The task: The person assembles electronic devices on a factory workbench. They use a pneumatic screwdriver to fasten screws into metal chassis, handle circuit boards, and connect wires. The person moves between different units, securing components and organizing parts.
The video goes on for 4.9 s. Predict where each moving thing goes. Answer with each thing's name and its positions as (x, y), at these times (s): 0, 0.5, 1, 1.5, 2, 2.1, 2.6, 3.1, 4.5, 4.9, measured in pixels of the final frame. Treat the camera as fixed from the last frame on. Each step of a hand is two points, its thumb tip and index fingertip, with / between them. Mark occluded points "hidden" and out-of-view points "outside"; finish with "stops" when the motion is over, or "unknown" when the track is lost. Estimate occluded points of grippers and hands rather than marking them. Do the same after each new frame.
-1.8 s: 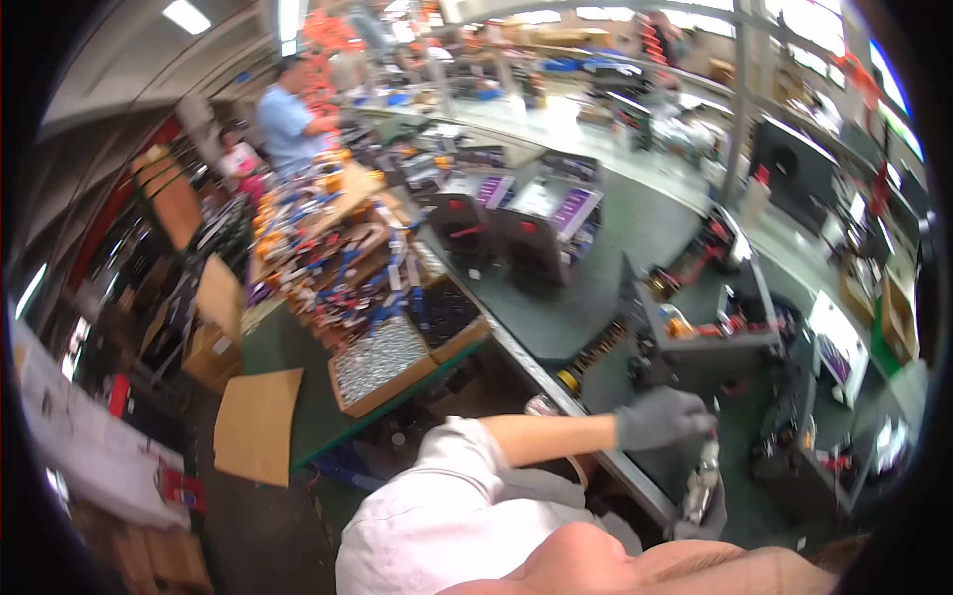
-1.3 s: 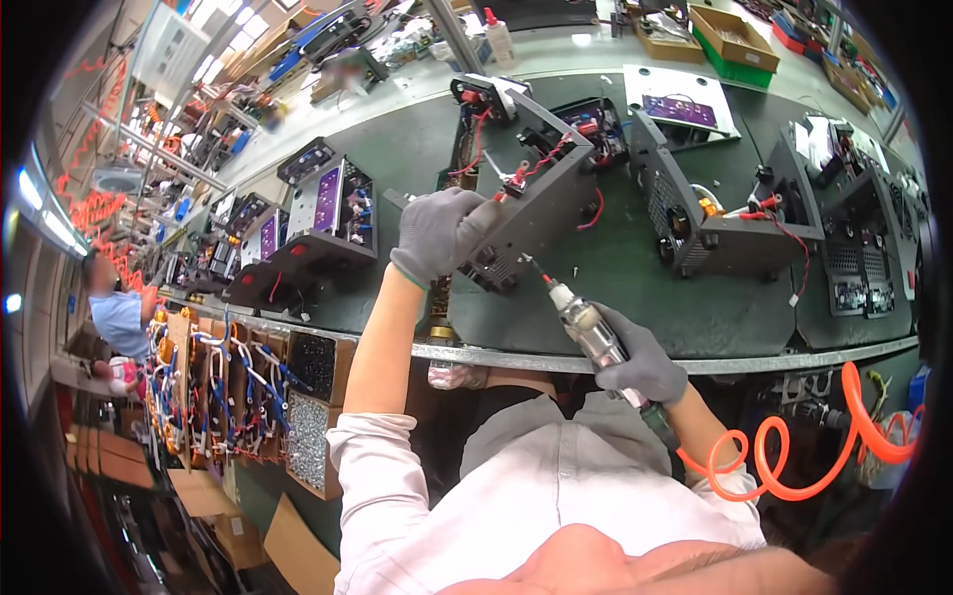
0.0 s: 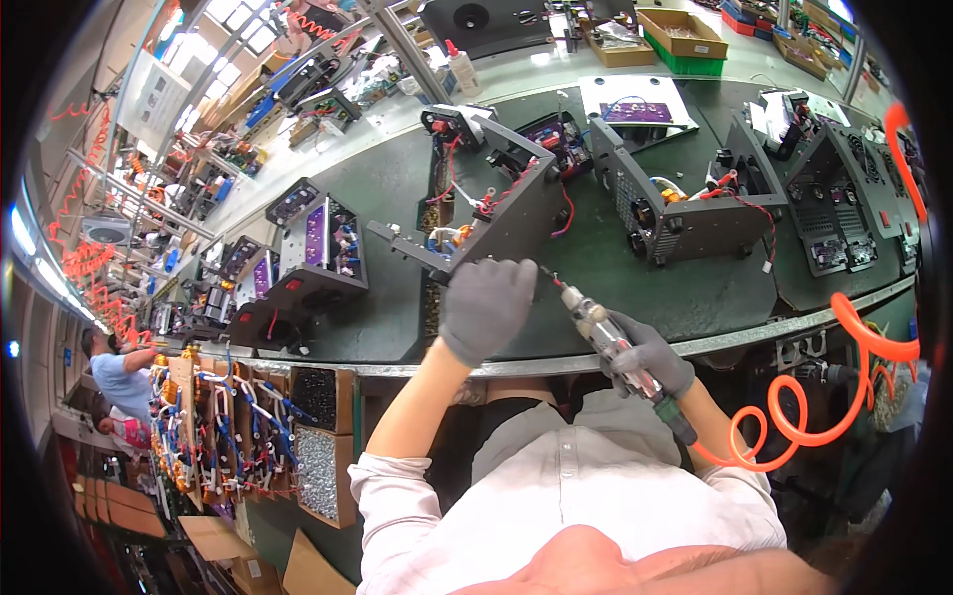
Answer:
pneumatic screwdriver with orange coiled hose: (614, 345) (640, 373) (667, 381) (689, 376) (705, 362) (701, 361) (694, 354) (697, 374) (613, 303) (582, 347)
dark gray metal chassis: (692, 201) (692, 201) (692, 201) (692, 201) (710, 205) (709, 208) (710, 210) (729, 210) (610, 231) (610, 231)
left hand: (518, 281)/(523, 260) (560, 264)/(574, 266) (598, 268)/(613, 266) (654, 267)/(642, 259) (713, 175)/(673, 194) (709, 169)/(670, 188) (707, 165)/(664, 188) (698, 180)/(684, 165) (304, 483)/(299, 479) (449, 331)/(457, 312)
right hand: (620, 366)/(590, 322) (646, 409)/(621, 339) (666, 416)/(652, 335) (685, 415)/(685, 337) (699, 387)/(704, 326) (696, 383)/(701, 322) (687, 365)/(694, 303) (692, 375)/(672, 331) (614, 357)/(590, 341) (611, 376)/(586, 341)

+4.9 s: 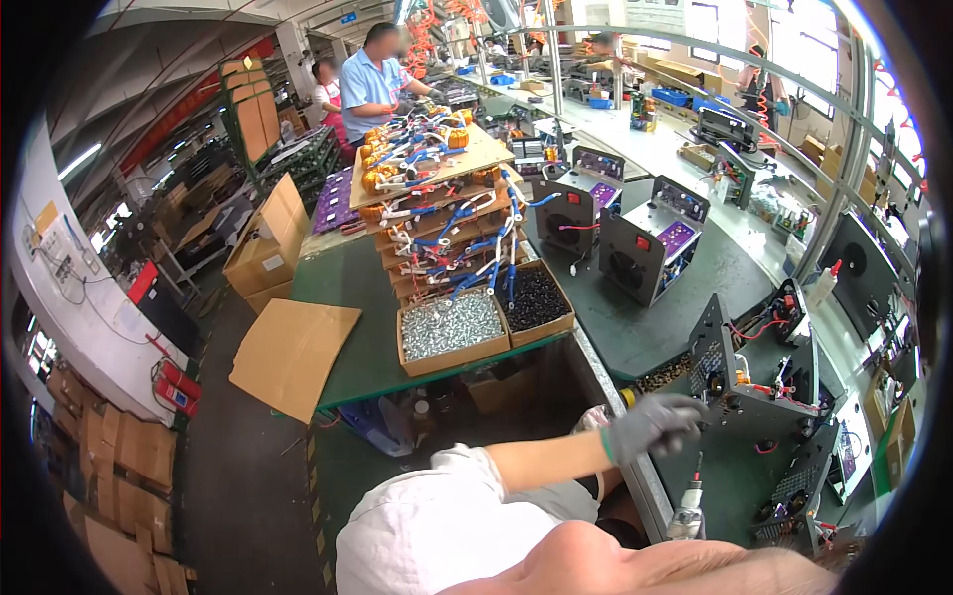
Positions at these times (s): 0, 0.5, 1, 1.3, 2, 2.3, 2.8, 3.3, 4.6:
pneumatic screwdriver with orange coiled hose: (686, 518) (701, 518) (680, 570) outside outside outside outside outside hidden
dark gray metal chassis: (801, 491) (801, 491) (801, 491) (801, 491) (809, 549) (820, 551) (806, 546) (804, 540) (799, 566)
left hand: (690, 415)/(698, 411) (729, 441)/(735, 439) (741, 487)/(749, 482) (765, 525)/(785, 503) (814, 520)/(804, 508) (829, 517)/(831, 506) (812, 522)/(820, 514) (816, 487)/(809, 479) (744, 347)/(730, 344)
right hand: (676, 551)/(685, 517) (666, 559)/(689, 517) (653, 594)/(702, 548) outside/(712, 586) outside/(739, 579) outside/(747, 576) outside outside (785, 562)/(781, 575)

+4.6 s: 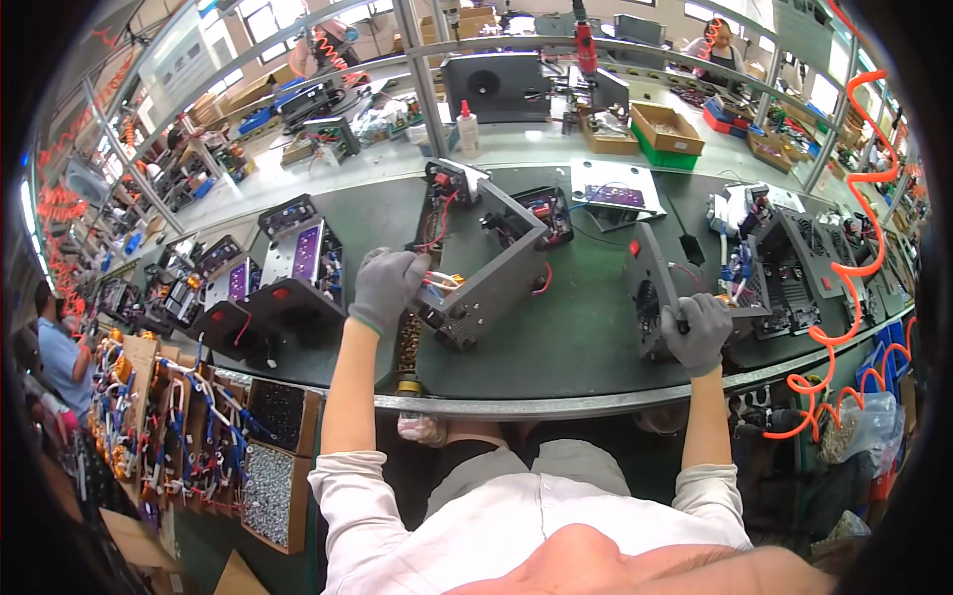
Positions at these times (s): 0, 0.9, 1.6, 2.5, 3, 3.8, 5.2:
dark gray metal chassis: (484, 278) (531, 252) (524, 341) (524, 353) stops
black module with purple circuit board: (542, 217) hidden (522, 222) (402, 233) (426, 222) (513, 336) hidden
left hand: (429, 260)/(417, 271) (413, 349)/(400, 334) (467, 337)/(473, 344) (380, 239)/(394, 216) (358, 239)/(382, 218) (522, 354)/(513, 324) (527, 319)/(517, 302)
right hand: (672, 305)/(685, 313) (597, 316)/(607, 289) (509, 227)/(524, 206) (458, 270)/(431, 257) (486, 260)/(481, 213) (546, 261)/(548, 254) (454, 202)/(450, 194)

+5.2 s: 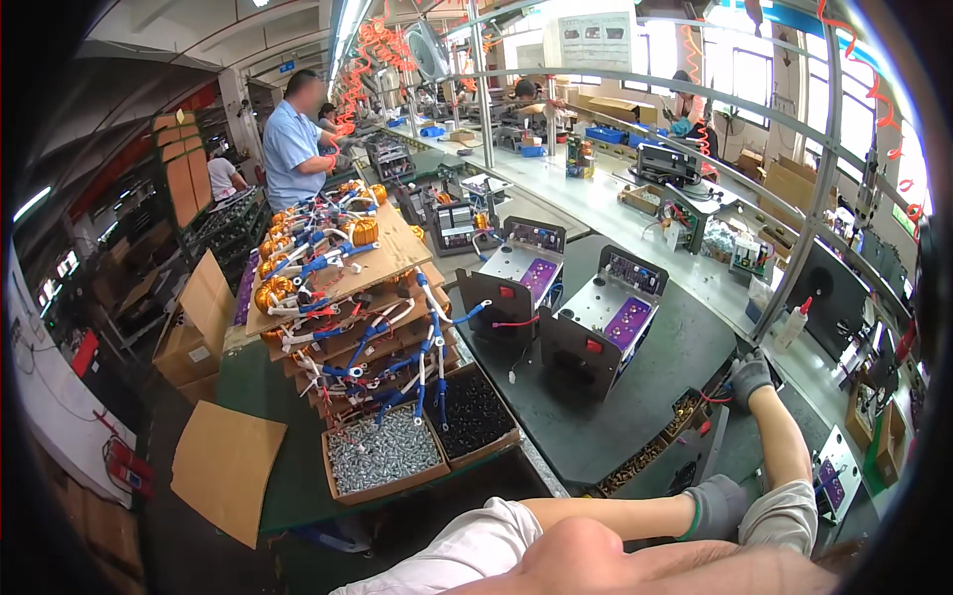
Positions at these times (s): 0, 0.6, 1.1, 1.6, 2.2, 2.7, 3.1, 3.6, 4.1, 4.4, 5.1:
dark gray metal chassis: (700, 454) (700, 454) (700, 454) (700, 454) (700, 454) (700, 454) (723, 514) (723, 497) stops
dark gray metal chassis: hidden hidden hidden hidden outside outside (786, 577) (792, 571) stops
black module with purple circuit board: (740, 369) (842, 332) (824, 507) hidden hidden (808, 577) stops
left hand: (719, 540)/(725, 519) (737, 441)/(756, 446) (788, 469)/(821, 464) (866, 495)/(868, 485) outside (800, 587)/(816, 562) (712, 525)/(726, 486) (658, 498)/(662, 479) (472, 409)/(474, 399) (460, 386)/(464, 383) (504, 409)/(514, 410)
right hand: (738, 375)/(739, 364) (872, 293)/(863, 270) (863, 481)/(864, 466) unknown

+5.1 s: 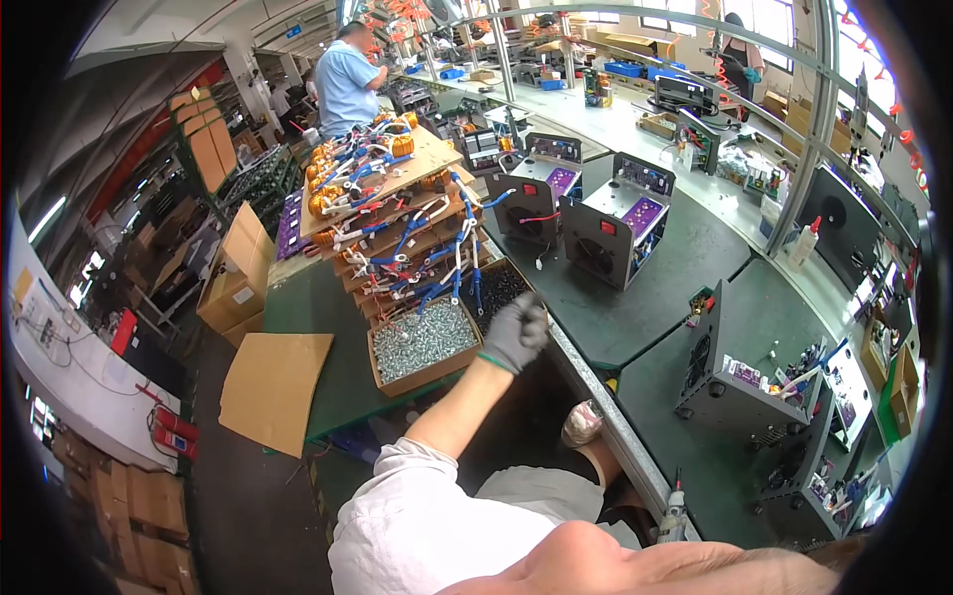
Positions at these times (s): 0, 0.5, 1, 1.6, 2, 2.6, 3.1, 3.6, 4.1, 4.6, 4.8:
pneumatic screwdriver with orange coiled hose: (673, 519) (669, 506) (672, 519) (679, 528) (703, 533) (708, 513) (715, 507) (678, 533) (671, 534) (665, 520) (679, 498)
left hand: (531, 296)/(540, 297) (667, 405)/(675, 415) (691, 420)/(696, 436) (702, 436)/(711, 443) (730, 432)/(719, 444) (760, 375)/(747, 368) (766, 298)/(765, 313) (705, 392)/(713, 417) (695, 398)/(702, 424) (686, 403)/(695, 423) (666, 421)/(677, 429)
right hand: (670, 535)/(657, 526) (666, 542)/(655, 509) (664, 556)/(657, 518) (660, 563)/(668, 519) (682, 551)/(701, 515) (697, 525)/(710, 491) (707, 515)/(709, 488) (666, 554)/(670, 502) (668, 554)/(655, 511) (649, 533)/(661, 495) (663, 512)/(678, 480)

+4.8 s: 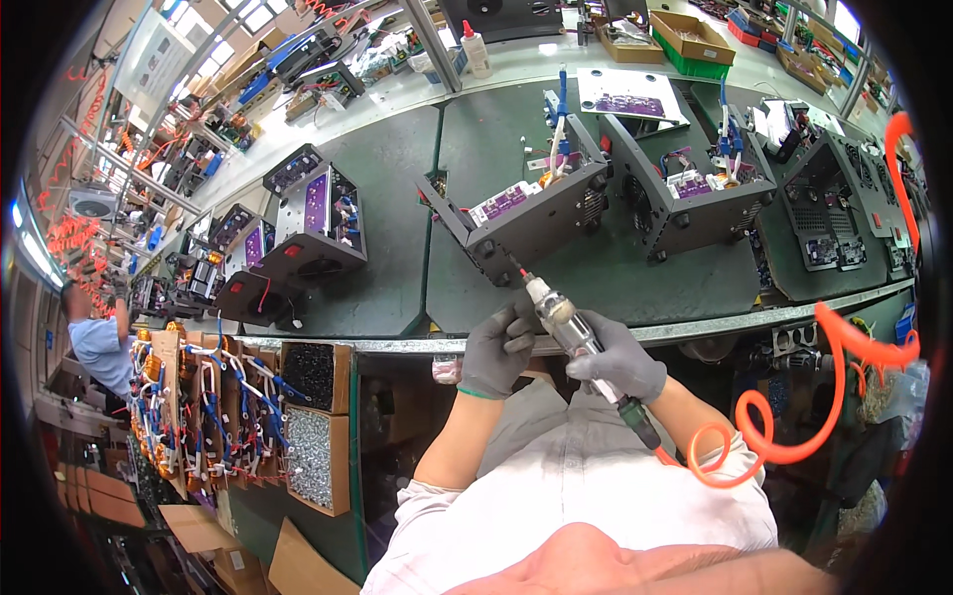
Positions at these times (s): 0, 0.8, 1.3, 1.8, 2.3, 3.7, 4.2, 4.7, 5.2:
pneumatic screwdriver with orange coiled hose: (578, 341) (591, 382) (608, 380) (616, 332) (609, 319) (573, 341) (618, 384) (747, 339) (755, 325)
left hand: (501, 301)/(518, 293) (475, 291)/(503, 298) (504, 291)/(528, 297) (511, 286)/(526, 280) (494, 292)/(512, 288) (475, 306)/(492, 301) (529, 290)/(543, 299) (666, 271)/(668, 290) (648, 282)/(655, 300)
right hand: (575, 370)/(563, 327) (595, 408)/(565, 372) (603, 410)/(578, 362) (603, 347)/(598, 313) (602, 335)/(592, 307) (566, 362)/(558, 325) (616, 415)/(594, 362) (742, 361)/(730, 320) (755, 341)/(738, 303)

